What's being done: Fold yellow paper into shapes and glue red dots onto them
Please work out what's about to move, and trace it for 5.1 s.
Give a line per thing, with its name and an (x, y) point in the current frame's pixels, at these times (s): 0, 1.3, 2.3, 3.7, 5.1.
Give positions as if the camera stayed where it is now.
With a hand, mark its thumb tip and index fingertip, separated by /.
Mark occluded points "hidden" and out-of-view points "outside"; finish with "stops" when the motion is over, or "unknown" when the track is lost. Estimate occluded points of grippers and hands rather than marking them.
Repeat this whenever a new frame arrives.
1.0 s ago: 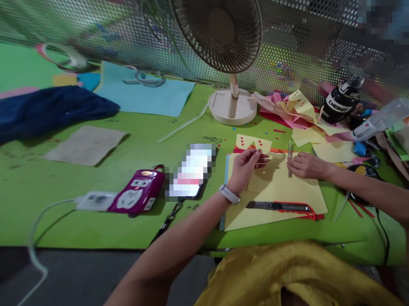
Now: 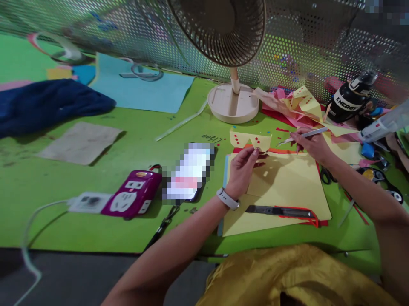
metal tweezers: (303, 136) (313, 122) (273, 115) (268, 122) (269, 120)
left hand: (260, 150)/(260, 152) (263, 150)/(260, 155) (269, 155)/(265, 161) stops
right hand: (288, 135)/(290, 141) (304, 113)/(299, 116) (262, 113)/(264, 115) (258, 122)/(258, 124) (260, 120)/(258, 121)

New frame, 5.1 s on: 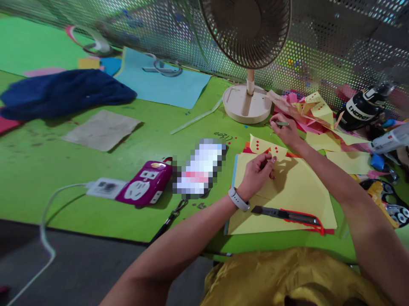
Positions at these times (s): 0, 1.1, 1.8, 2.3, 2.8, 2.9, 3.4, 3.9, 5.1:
metal tweezers: (281, 123) (280, 125) (280, 125) (280, 124) (281, 124) (282, 125) (314, 163) (318, 166) (311, 163)
right hand: (272, 122)/(270, 123) (271, 123)/(269, 124) (271, 123)/(270, 124) (270, 124)/(269, 125) (271, 124)/(270, 126) (272, 123)/(271, 124) (301, 158)/(299, 156) (304, 163)/(304, 160) (303, 158)/(304, 157)

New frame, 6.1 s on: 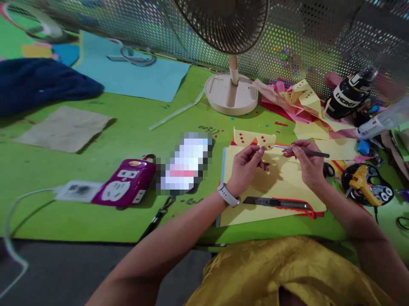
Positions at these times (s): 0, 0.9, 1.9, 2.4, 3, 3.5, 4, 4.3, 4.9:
folded yellow paper with red dots: (254, 138) (254, 138) (254, 138) (254, 138) (254, 138) (267, 144) stops
left hand: (269, 148)/(264, 153) (272, 151)/(266, 155) (272, 152)/(267, 156) (272, 152)/(267, 157) (272, 152)/(266, 156) (277, 158)/(271, 160) (278, 159)/(272, 163) stops
right hand: (293, 145)/(295, 145) (294, 147)/(295, 145) (295, 146)/(298, 143) (295, 146)/(300, 144) (298, 145)/(302, 143) (284, 152)/(287, 147) (280, 156)/(283, 148) stops

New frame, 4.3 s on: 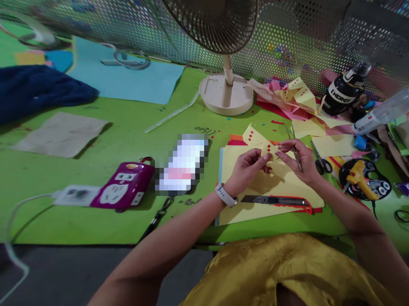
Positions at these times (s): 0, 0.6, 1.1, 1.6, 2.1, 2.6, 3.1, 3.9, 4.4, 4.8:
folded yellow paper with red dots: (261, 143) (261, 143) (265, 150) (275, 146) (276, 153) (275, 153) (278, 153) (332, 66) (302, 94) (302, 94)
metal tweezers: (296, 151) (297, 152) (304, 154) (317, 142) (322, 148) (326, 150) (328, 148) (354, 80) (323, 135) (322, 149)
left hand: (274, 156)/(267, 162) (275, 156)/(267, 162) (245, 133)/(253, 137) (256, 143)/(252, 142) (259, 140)/(256, 151) (254, 140)/(252, 145) (247, 134)/(253, 143) (252, 138)/(257, 143) (258, 142)/(254, 156) (274, 179)/(271, 153)
right hand: (276, 154)/(279, 146) (276, 153)/(279, 146) (283, 157)/(280, 147) (295, 144)/(293, 136) (295, 149)/(290, 143) (296, 154)/(291, 146) (298, 150)/(293, 145) (341, 72)/(340, 74) (311, 134)/(306, 130) (322, 156)/(313, 151)

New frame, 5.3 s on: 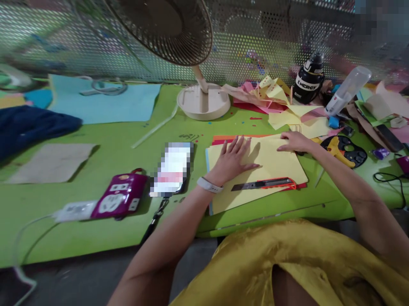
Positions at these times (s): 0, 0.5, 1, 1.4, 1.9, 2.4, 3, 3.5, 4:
orange utility knife: (264, 184) (264, 184) (264, 184) (264, 184) (264, 184) (264, 184) (264, 184) (270, 184) (277, 144)
small plain yellow paper sheet: (265, 156) (255, 143) (260, 146) (260, 144) (257, 145) (258, 146) (259, 147) (260, 148) (265, 159)
left hand: (258, 167)/(251, 140) (254, 159)/(262, 152) (251, 172)/(251, 165) (249, 164)/(243, 172) (245, 163)/(239, 171) (243, 162)/(236, 170) (245, 163)/(237, 170) (245, 163)/(237, 170) (247, 174)/(235, 183)
right hand: (277, 150)/(280, 143) (274, 137)/(277, 135) (290, 147)/(284, 143) (276, 157)/(276, 161) (265, 187)/(258, 166) (266, 197)/(258, 166) (265, 201)/(261, 175) (284, 192)/(273, 185) (282, 149)/(281, 149)

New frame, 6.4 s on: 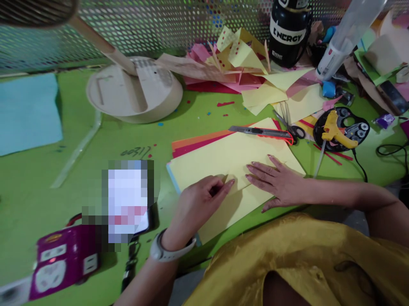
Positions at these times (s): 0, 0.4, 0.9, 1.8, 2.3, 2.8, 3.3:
small plain yellow paper sheet: (244, 174) (244, 174) (244, 174) (246, 171) (258, 174) (249, 180) (233, 158)
left hand: (232, 181)/(219, 196) (233, 181)/(221, 196) (232, 180)/(220, 196) (232, 189)/(257, 175) (229, 189)/(256, 179) (195, 204)/(229, 188) (212, 191)/(220, 176)
right hand: (261, 213)/(245, 178) (261, 212)/(245, 178) (260, 213)/(245, 177) (259, 209)/(248, 176) (283, 194)/(275, 158) (278, 189)/(272, 153) (265, 160)/(252, 157)

